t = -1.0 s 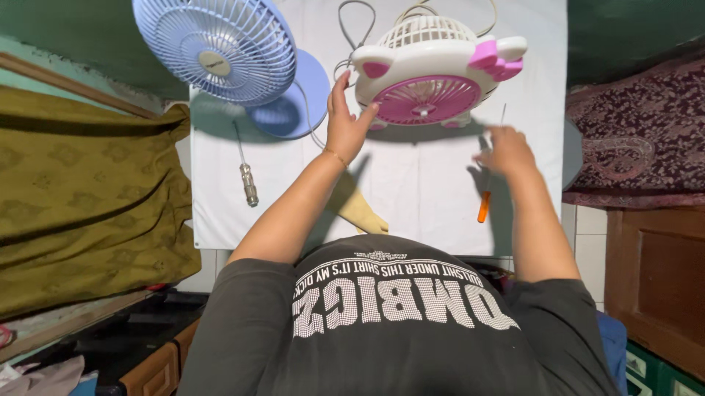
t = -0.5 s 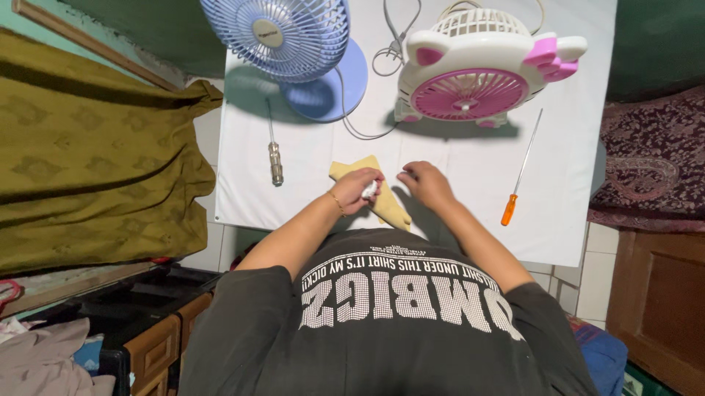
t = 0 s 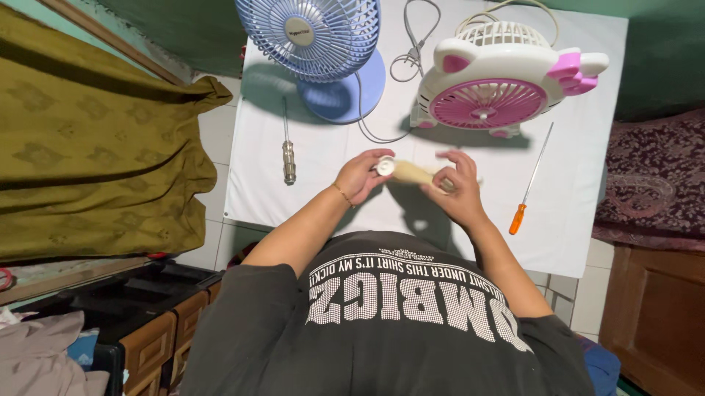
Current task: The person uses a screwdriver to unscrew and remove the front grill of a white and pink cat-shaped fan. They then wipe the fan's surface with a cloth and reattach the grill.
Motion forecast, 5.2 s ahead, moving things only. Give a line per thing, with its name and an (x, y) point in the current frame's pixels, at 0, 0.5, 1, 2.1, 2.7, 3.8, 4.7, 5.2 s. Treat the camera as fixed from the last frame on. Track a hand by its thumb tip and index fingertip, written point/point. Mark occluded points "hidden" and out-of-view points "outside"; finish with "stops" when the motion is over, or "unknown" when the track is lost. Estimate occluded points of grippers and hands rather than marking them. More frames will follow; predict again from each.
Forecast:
small white round knob: (384, 166) (417, 159) (418, 158) (414, 164) (412, 169) (425, 167) (419, 159) (406, 166)
yellow cloth: (416, 174) (444, 173) (419, 178) (428, 201) (456, 188) (423, 204) (425, 189) (411, 190)
left hand: (379, 158)/(390, 152) (411, 164)/(421, 153) (417, 166)/(423, 153) (414, 175)/(420, 153) (403, 164)/(416, 161) (413, 169)/(417, 165) (418, 168)/(423, 163) (403, 152)/(406, 163)
right hand: (429, 188)/(440, 185) (427, 188)/(420, 168) (422, 181)/(419, 165) (438, 175)/(424, 166) (420, 193)/(416, 176) (428, 176)/(431, 179) (440, 160)/(434, 152) (418, 175)/(419, 162)

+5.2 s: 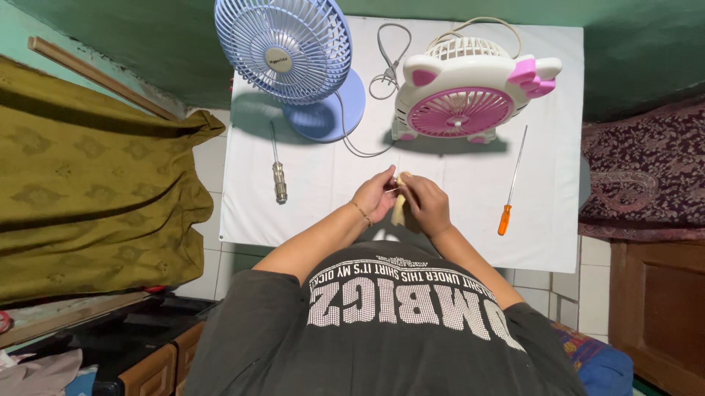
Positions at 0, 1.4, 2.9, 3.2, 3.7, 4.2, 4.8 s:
small white round knob: (394, 180) (459, 131) (463, 122) stops
yellow cloth: (400, 202) (419, 215) stops
left hand: (390, 167)/(394, 178) (441, 101)/(453, 57) (441, 95)/(466, 47) (441, 93)/(467, 47) (438, 96)/(466, 48) (431, 99)/(466, 50) (435, 92)/(464, 52)
right hand: (404, 188)/(404, 175) (454, 138)/(470, 125) (462, 120)/(471, 127) (467, 126)/(476, 127) (470, 119)/(461, 130) (472, 119)/(451, 132) (455, 124)/(451, 132)

